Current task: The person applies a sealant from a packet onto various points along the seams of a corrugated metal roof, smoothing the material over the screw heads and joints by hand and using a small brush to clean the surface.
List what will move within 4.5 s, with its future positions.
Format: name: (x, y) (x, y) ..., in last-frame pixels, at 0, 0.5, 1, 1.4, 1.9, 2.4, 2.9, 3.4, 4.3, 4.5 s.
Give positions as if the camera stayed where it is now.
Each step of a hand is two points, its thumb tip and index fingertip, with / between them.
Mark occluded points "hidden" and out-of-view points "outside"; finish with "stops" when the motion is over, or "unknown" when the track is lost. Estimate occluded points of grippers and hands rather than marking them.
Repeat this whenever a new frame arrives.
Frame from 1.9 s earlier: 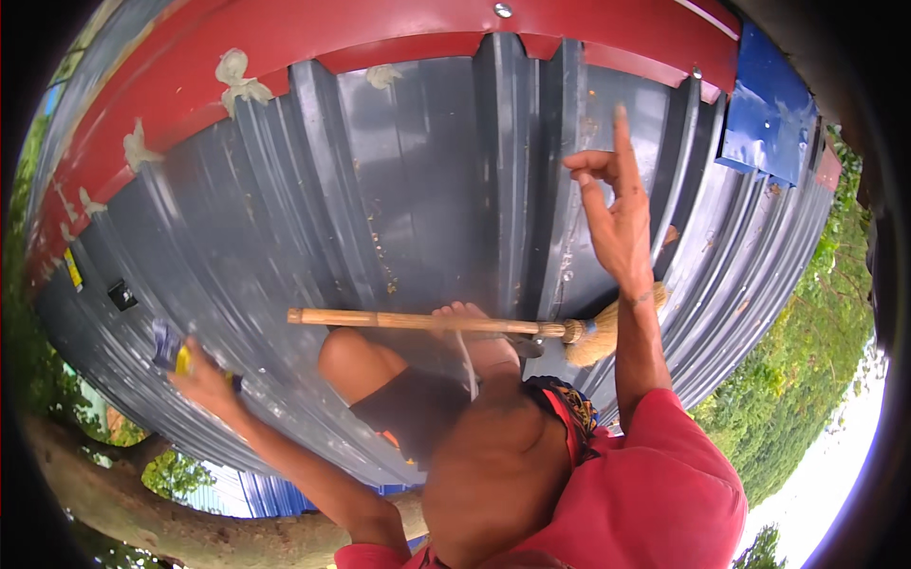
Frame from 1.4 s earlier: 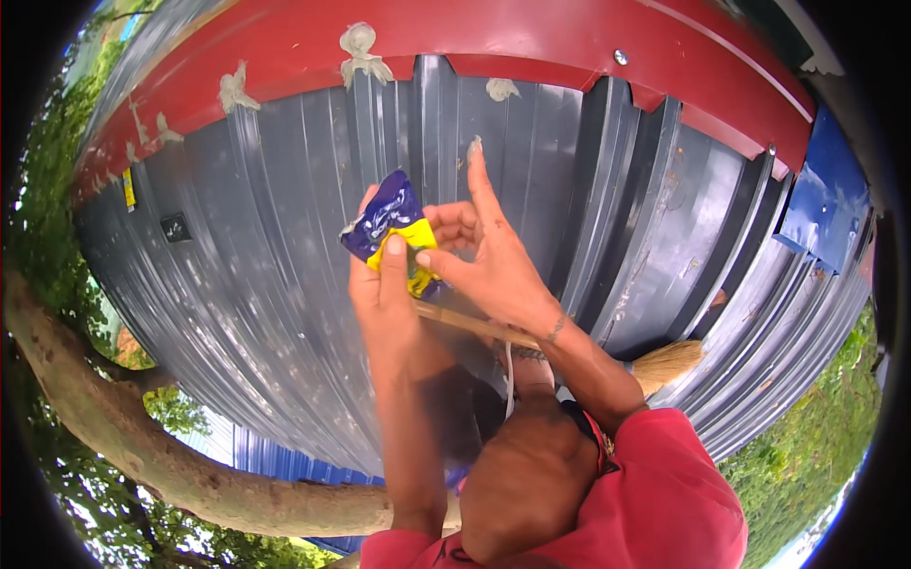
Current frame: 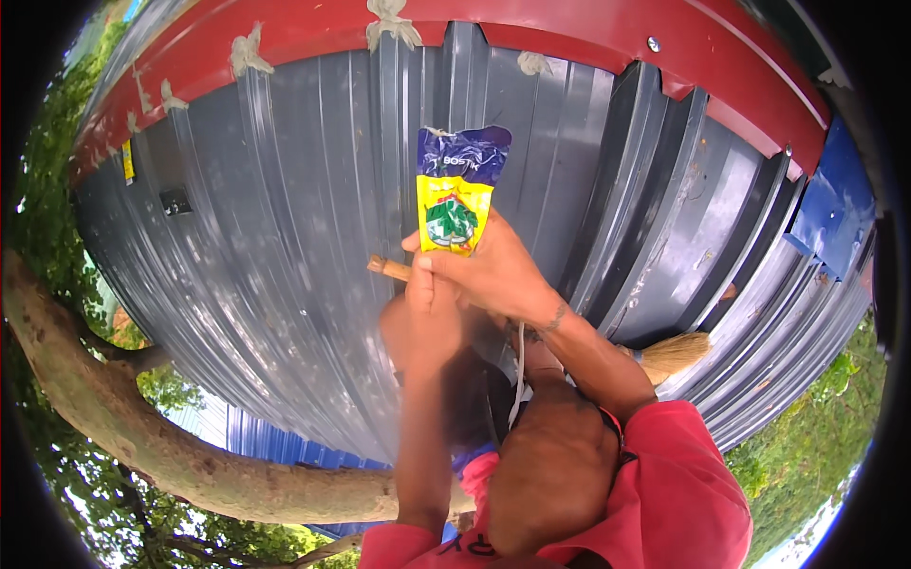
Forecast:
blue and yellow sealant packet: (457, 189) (490, 219) (427, 251) (423, 239) (414, 258) (422, 255) (426, 248) (448, 193) (508, 173) (512, 172)
left hand: (437, 262)/(450, 254) (475, 300)/(469, 280) (434, 264)/(439, 248) (425, 252)/(435, 253) (413, 261)/(414, 239) (415, 252)/(416, 246) (417, 246)/(418, 245) (440, 201)/(441, 211) (502, 175)/(516, 179) (504, 174)/(517, 177)
right hand: (425, 257)/(431, 190) (456, 209)/(459, 169) (453, 242)/(485, 137) (443, 252)/(453, 152) (458, 237)/(429, 212) (457, 232)/(417, 219) (455, 226)/(423, 222) (540, 134)/(498, 99) (487, 36)/(441, 39) (517, 23)/(446, 15)

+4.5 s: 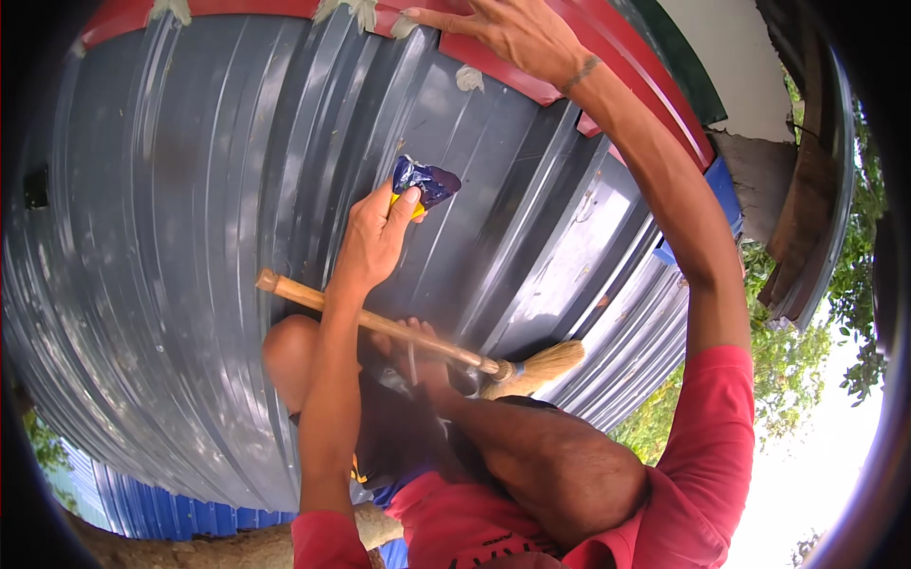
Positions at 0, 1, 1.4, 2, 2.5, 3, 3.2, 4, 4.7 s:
right hand: (470, 37)/(411, 8) (432, 75)/(399, 25) (456, 67)/(424, 17) (464, 76)/(441, 23) (467, 75)/(436, 25) (456, 60)/(420, 10) (468, 71)/(439, 18) (471, 84)/(434, 42) (489, 60)/(459, 8)

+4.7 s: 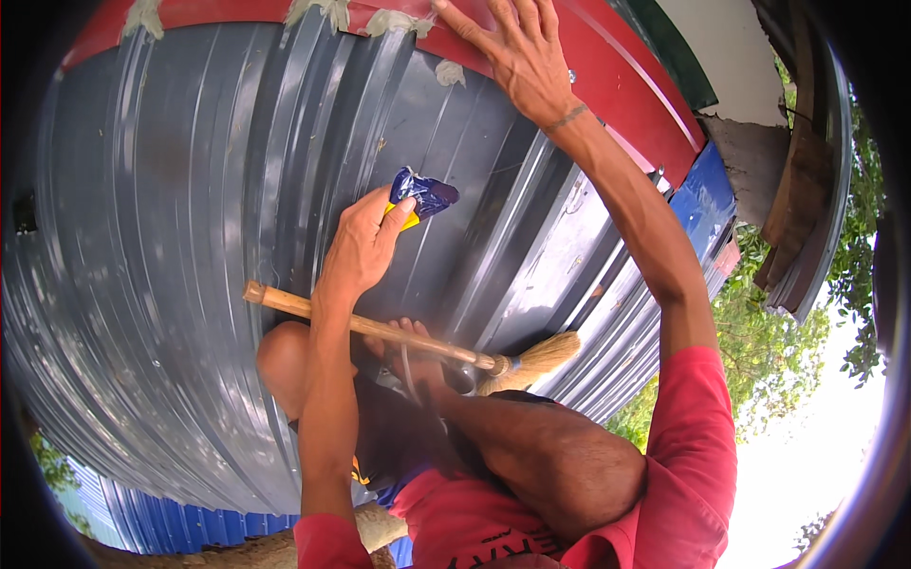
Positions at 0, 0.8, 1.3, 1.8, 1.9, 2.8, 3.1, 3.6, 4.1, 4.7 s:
blue and yellow sealant packet: (417, 196) (418, 198) (417, 197) (420, 198) (420, 199) (416, 203) (412, 203) (363, 209) (379, 230) (379, 248)
left hand: (412, 198)/(409, 201) (410, 200)/(406, 204) (409, 200)/(404, 205) (413, 196)/(407, 204) (413, 197)/(407, 204) (408, 203)/(407, 202) (404, 204)/(406, 205) (366, 215)/(370, 218) (373, 232)/(368, 227) (363, 234)/(361, 237)
right hand: (470, 53)/(437, 1) (443, 72)/(417, 30) (446, 78)/(415, 32) (463, 79)/(417, 34) (442, 67)/(404, 26) (429, 67)/(375, 22) (465, 35)/outside (525, 179)/(544, 125) (450, 230)/(419, 191) (417, 204)/(381, 211)

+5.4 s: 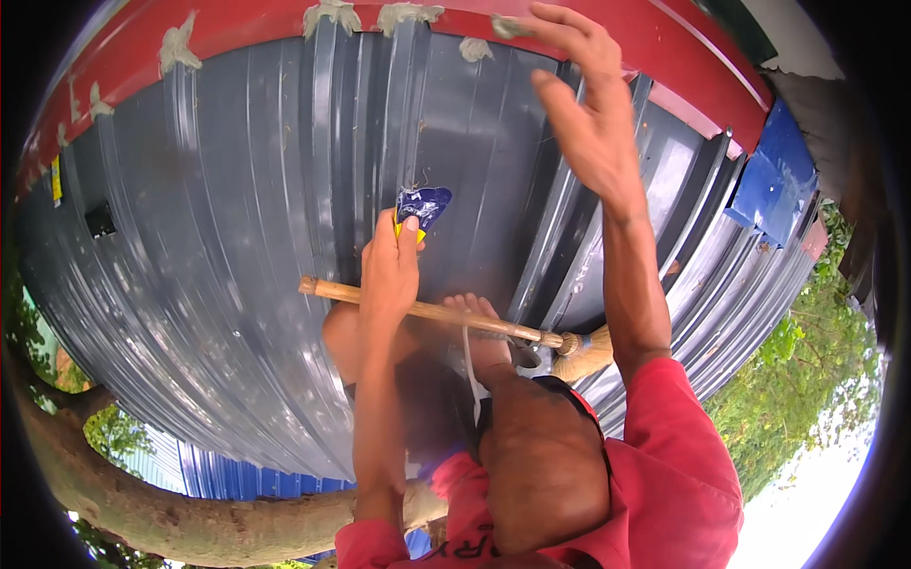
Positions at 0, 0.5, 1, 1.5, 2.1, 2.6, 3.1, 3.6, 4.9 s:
blue and yellow sealant packet: (419, 211) (408, 216) (407, 216) (404, 217) (405, 217) (406, 218) (407, 218) (404, 216) (398, 218)
left hand: (410, 216)/(410, 223) (401, 218)/(406, 230) (401, 217)/(406, 232) (399, 217)/(406, 231) (399, 218)/(408, 230) (399, 220)/(408, 229) (400, 219)/(408, 231) (399, 220)/(407, 230) (392, 221)/(401, 225)
right hand: (531, 87)/(505, 31) (470, 70)/(431, 28) (470, 80)/(438, 41) (486, 60)/(441, 31) (465, 71)/(434, 34) (485, 69)/(438, 36) (498, 46)/(436, 22) (489, 35)/outside (492, 4)/outside

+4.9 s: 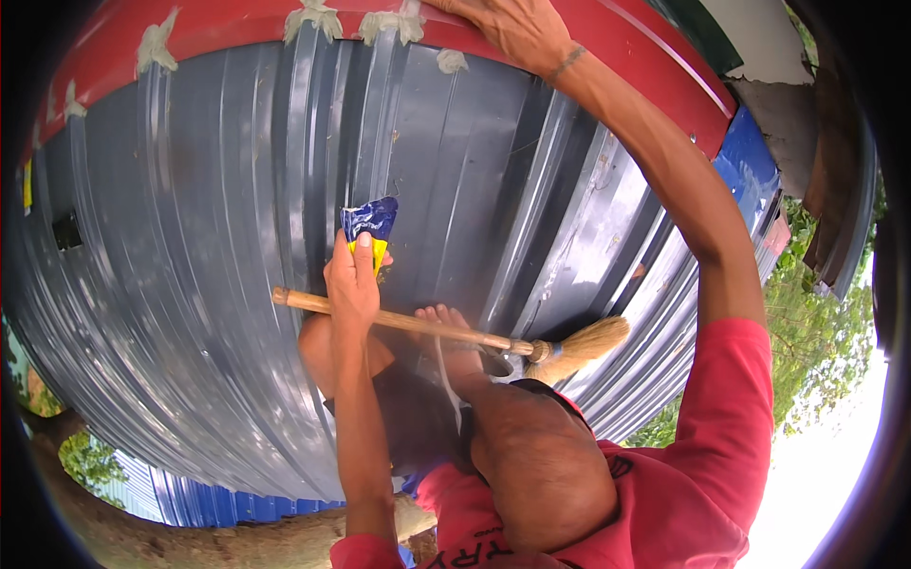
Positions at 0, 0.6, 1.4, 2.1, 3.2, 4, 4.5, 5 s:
blue and yellow sealant packet: (369, 229) (377, 216) (330, 257) (347, 257) (343, 269) (347, 269) (350, 246) (373, 227)
left hand: (363, 232)/(371, 236) (377, 220)/(383, 216) (335, 258)/(346, 260) (348, 258)/(358, 268) (342, 273)/(354, 271) (346, 272)/(355, 282) (351, 253)/(361, 260) (375, 235)/(388, 241)
right hand: (471, 16)/outside (564, 188)/(607, 137) (394, 101)/(393, 39) (393, 80)/(377, 36) (388, 89)/(391, 38) (439, 48)/(417, 14) (461, 67)/(445, 19) (478, 144)/(470, 94)

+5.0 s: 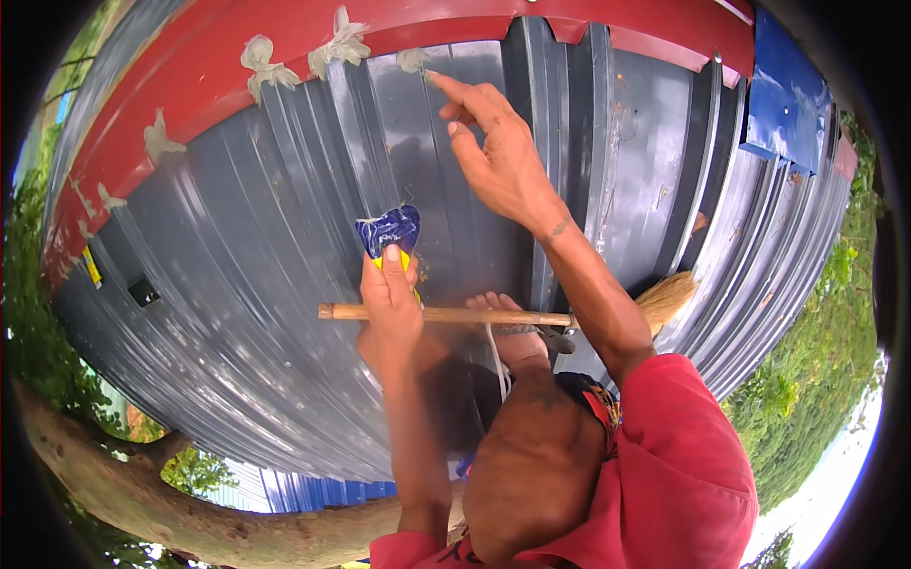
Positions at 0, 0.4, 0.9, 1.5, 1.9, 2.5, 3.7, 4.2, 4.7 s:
blue and yellow sealant packet: (389, 238) (399, 243) (414, 257) (415, 253) (404, 232) (426, 247) (449, 259) stops
left hand: (390, 245)/(408, 246) (388, 251)/(396, 237) (389, 251)/(403, 254) (391, 244)/(403, 253) (399, 243)/(404, 242) (422, 257)/(428, 252) (444, 269)/(451, 270) (449, 266)/(455, 258) (444, 265)/(451, 266)
right hand: (457, 136)/(432, 90) (426, 207)/(396, 191) (427, 195)/(404, 220) (430, 191)/(404, 219) (624, 70)/(591, 24) (574, 12)/outside (573, 11)/outside (575, 27)/outside (552, 18)/outside

